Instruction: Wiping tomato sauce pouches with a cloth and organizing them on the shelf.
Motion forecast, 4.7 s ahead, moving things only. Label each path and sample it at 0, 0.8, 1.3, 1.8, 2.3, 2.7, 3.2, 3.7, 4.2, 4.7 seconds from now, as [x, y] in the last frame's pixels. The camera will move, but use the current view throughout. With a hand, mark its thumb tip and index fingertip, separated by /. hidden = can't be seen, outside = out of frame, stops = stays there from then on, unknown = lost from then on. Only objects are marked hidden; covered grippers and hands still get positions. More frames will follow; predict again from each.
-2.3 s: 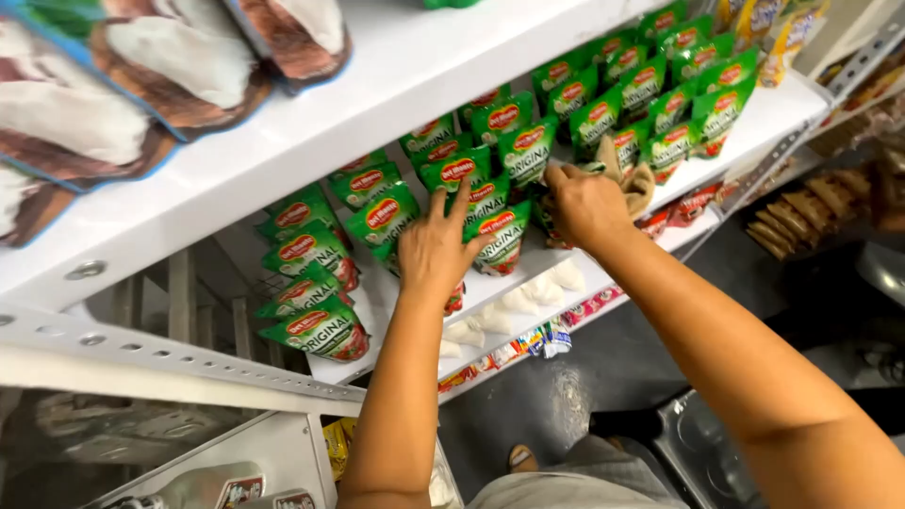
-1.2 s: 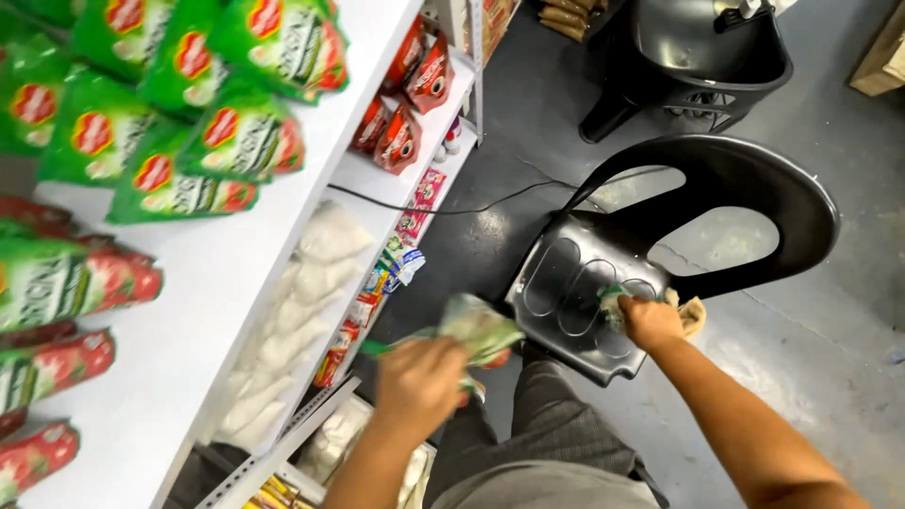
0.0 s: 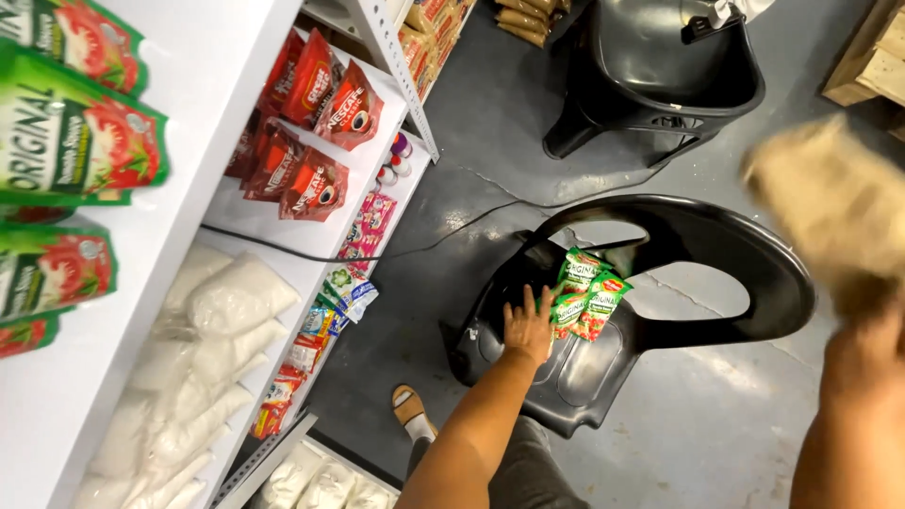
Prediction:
beige cloth: [834, 205] [646, 167] [544, 141] outside outside outside [524, 441] [585, 437] [557, 344] [509, 407]
black plastic chair: [622, 297] [559, 288] [514, 336] stops
green tomato sauce pouch: outside outside outside outside outside outside [300, 508] [512, 424] [507, 387] outside
green tomato sauce pouch: outside outside outside outside outside outside [457, 407] [548, 401] [537, 350] [456, 456]
left hand: [551, 323]/[543, 285] [370, 435]/[364, 426] [369, 461]/[357, 449] outside outside outside outside [511, 418]/[518, 422] [489, 371]/[485, 336] [393, 467]/[389, 439]
right hand: [897, 293]/[857, 284] [536, 187]/[578, 179] [581, 147]/[587, 124] outside outside outside [497, 398]/[493, 389] [557, 398]/[561, 393] [562, 331]/[550, 307] [500, 370]/[503, 353]

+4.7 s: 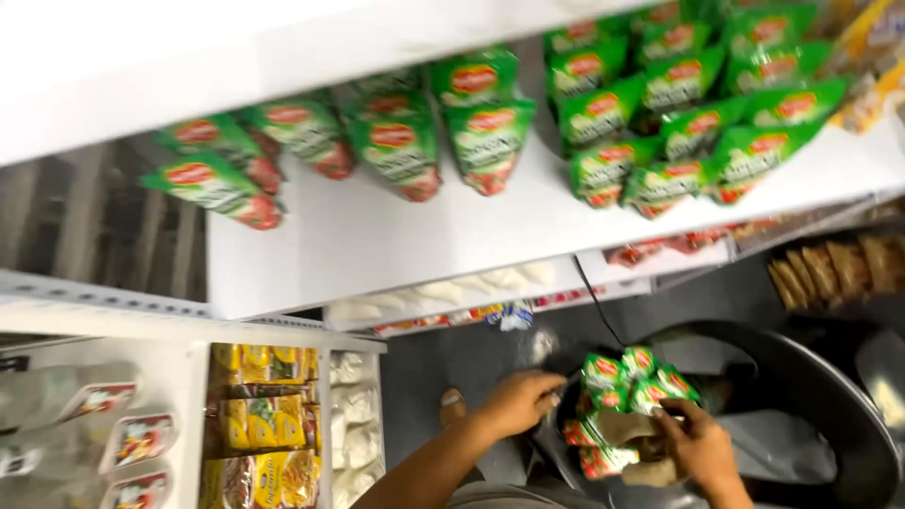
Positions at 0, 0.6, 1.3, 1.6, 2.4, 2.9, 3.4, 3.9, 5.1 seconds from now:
beige cloth: [636, 445] [543, 196] [714, 461] [672, 483] [716, 421] [597, 449] [617, 502] [557, 448] [320, 309]
green tomato sauce pouch: [397, 153] [445, 158] [464, 219] [588, 375] [639, 413] [622, 398] [629, 418] hidden hidden
green tomato sauce pouch: [489, 144] [504, 156] [688, 415] [663, 433] [707, 398] [691, 413] [691, 413] hidden hidden
green tomato sauce pouch: [215, 191] [215, 191] [215, 191] [215, 191] [215, 191] [215, 191] [215, 191] [215, 191] [234, 372]
left hand: [552, 402]/[562, 383] [440, 158]/[434, 89] [420, 223]/[438, 208] [562, 393]/[578, 387] [623, 416]/[621, 414] [620, 385]/[625, 374] [603, 413]/[602, 402] [443, 396]/[444, 374] [215, 382]/[230, 381]
right hand: [659, 417]/[663, 408] [537, 143]/[527, 95] [726, 444]/[723, 406] [683, 462]/[681, 455] [677, 416]/[694, 384] [607, 426]/[625, 420] [622, 465]/[632, 473] [565, 417]/[564, 416] [332, 334]/[344, 287]

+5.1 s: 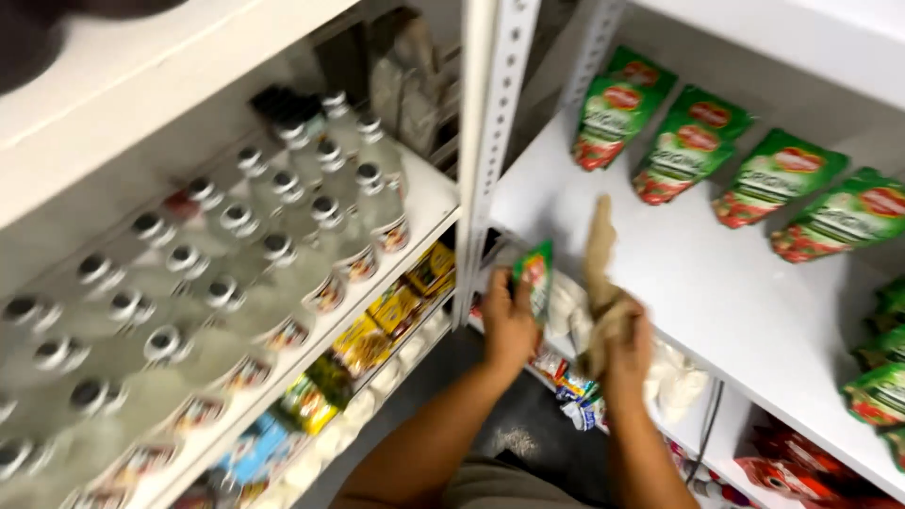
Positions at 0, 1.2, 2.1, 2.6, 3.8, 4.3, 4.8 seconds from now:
beige cloth: [605, 297] [617, 361] [621, 215] [630, 269] outside outside outside
green tomato sauce pouch: [533, 280] [550, 311] [599, 160] [597, 157] hidden hidden hidden
left hand: [529, 275]/[530, 283] [550, 299]/[540, 263] [590, 239]/[589, 197] [587, 239]/[592, 194] [441, 465]/[442, 450] [464, 463]/[467, 450] [459, 496]/[455, 487]
right hand: [601, 320]/[635, 300] [620, 356]/[619, 314] [621, 165]/[627, 164] [643, 259]/[658, 236] outside unknown

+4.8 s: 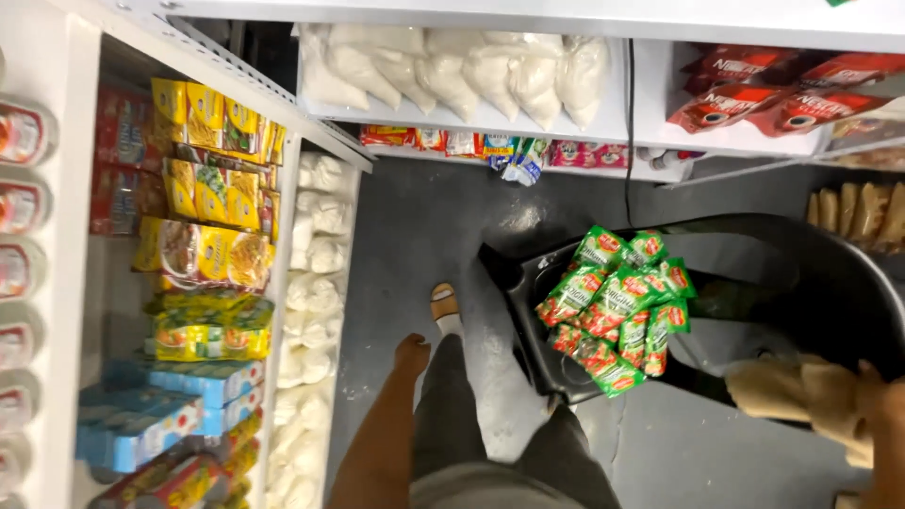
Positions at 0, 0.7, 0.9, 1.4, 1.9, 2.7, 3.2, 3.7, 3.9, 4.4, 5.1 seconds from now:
beige cloth: [806, 399] [812, 382] [789, 357] [613, 246] [398, 189] [356, 217] [361, 238] [67, 371] [222, 372] [180, 401] [248, 462]
black plastic chair: [700, 311] [676, 313] [642, 299] [500, 252] [364, 245] [319, 271] [298, 313] stops
green tomato sauce pouch: hidden hidden hidden hidden hidden hidden [352, 346] [228, 454] [174, 489] [166, 474] outside
left hand: [428, 343]/[424, 337] [490, 319]/[466, 330] [466, 342]/[459, 344] [413, 372]/[414, 367] [391, 377]/[393, 369] [359, 304]/[327, 277] [372, 360]/[368, 363] [217, 464]/[204, 430] outside/[182, 489] outside/[161, 473] outside
right hand: [862, 355]/[893, 380] [864, 360]/[885, 358] [843, 312]/[831, 331] [626, 189]/[644, 181] [380, 147]/[381, 135] [335, 184]/[338, 160] [381, 187]/[378, 185] [131, 432]/[81, 398] [167, 358]/[165, 321] [159, 401]/[218, 402] [272, 492]/[267, 460]

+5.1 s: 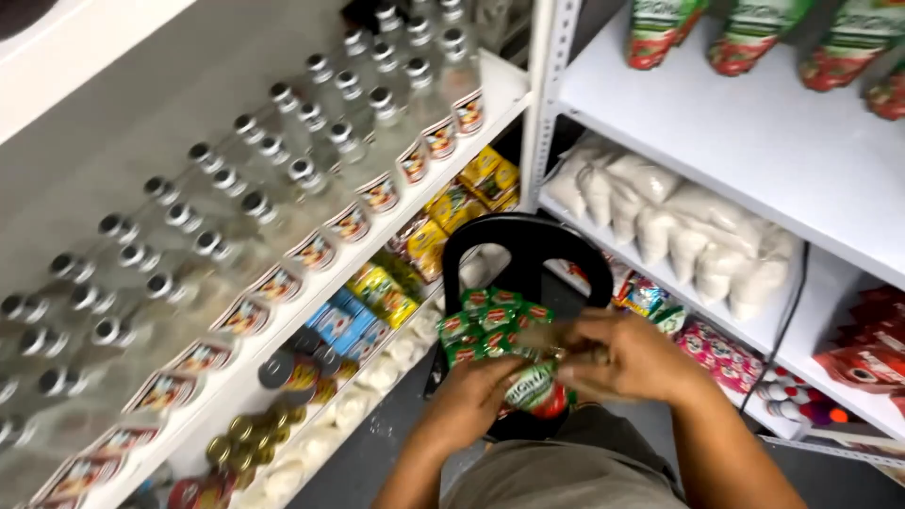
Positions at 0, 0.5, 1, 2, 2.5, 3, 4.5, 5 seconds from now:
beige cloth: [563, 351] [690, 280] [681, 145] [640, 201] [535, 363] [536, 385] [469, 314] [497, 330]
green tomato sauce pouch: [530, 385] [709, 215] [692, 39] hidden hidden hidden hidden hidden
green tomato sauce pouch: [556, 357] [556, 357] [556, 357] [556, 357] [541, 337] [537, 358] [469, 371] [427, 351]
left hand: [511, 385]/[528, 367] [661, 201]/[649, 165] [660, 102]/[636, 60] [497, 359]/[482, 344] [496, 467]/[486, 458] [473, 463]/[465, 453] [485, 340]/[473, 315] [424, 343]/[388, 327]
right hand: [569, 377]/[573, 357] [687, 247]/[704, 276] [678, 79]/[679, 80] [658, 209]/[653, 191] [538, 371]/[518, 334] [542, 379]/[531, 372] [484, 332]/[475, 302] [496, 311]/[474, 315]

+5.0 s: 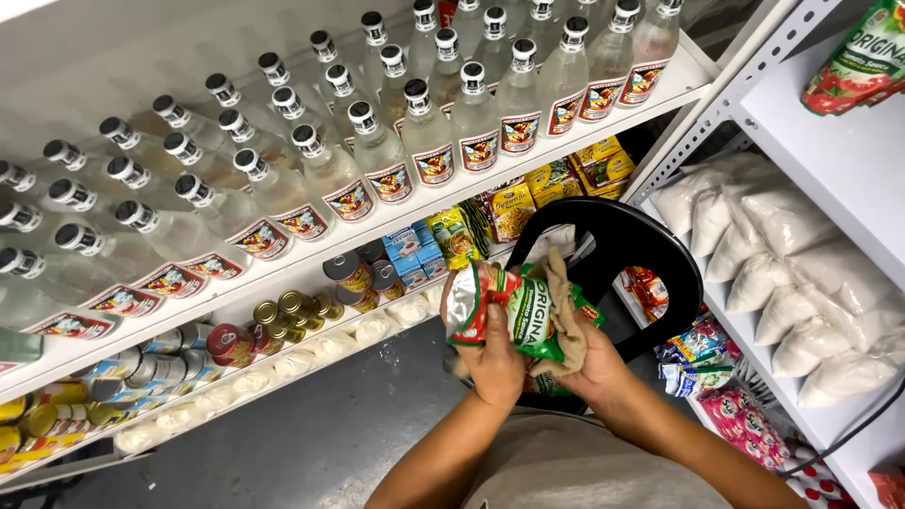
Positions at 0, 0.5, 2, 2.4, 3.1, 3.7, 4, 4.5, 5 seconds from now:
beige cloth: [561, 318] [607, 320] [811, 224] [778, 196] [770, 187] [589, 366] [562, 396] [577, 393] [540, 390]
green tomato sauce pouch: [506, 311] [575, 337] outside [879, 82] [871, 74] hidden hidden hidden [833, 72]
green tomato sauce pouch: [541, 375] [541, 375] [541, 375] [541, 375] [541, 375] [541, 375] [549, 365] [539, 389] [519, 338]
left hand: [499, 303]/[467, 274] [557, 375]/[548, 303] [835, 140]/[826, 115] [808, 128]/[777, 99] [638, 262]/[634, 246] [466, 460]/[462, 451] [463, 494]/[457, 487] [444, 479]/[439, 470] [515, 364]/[519, 333]
right hand: [568, 300]/[542, 295] [613, 335]/[628, 327] [798, 182]/[825, 162] [789, 154]/[818, 150] [791, 140]/[830, 130] [586, 348]/[598, 340] [555, 397]/[543, 354] [550, 406]/[543, 393] [534, 364]/[535, 341]

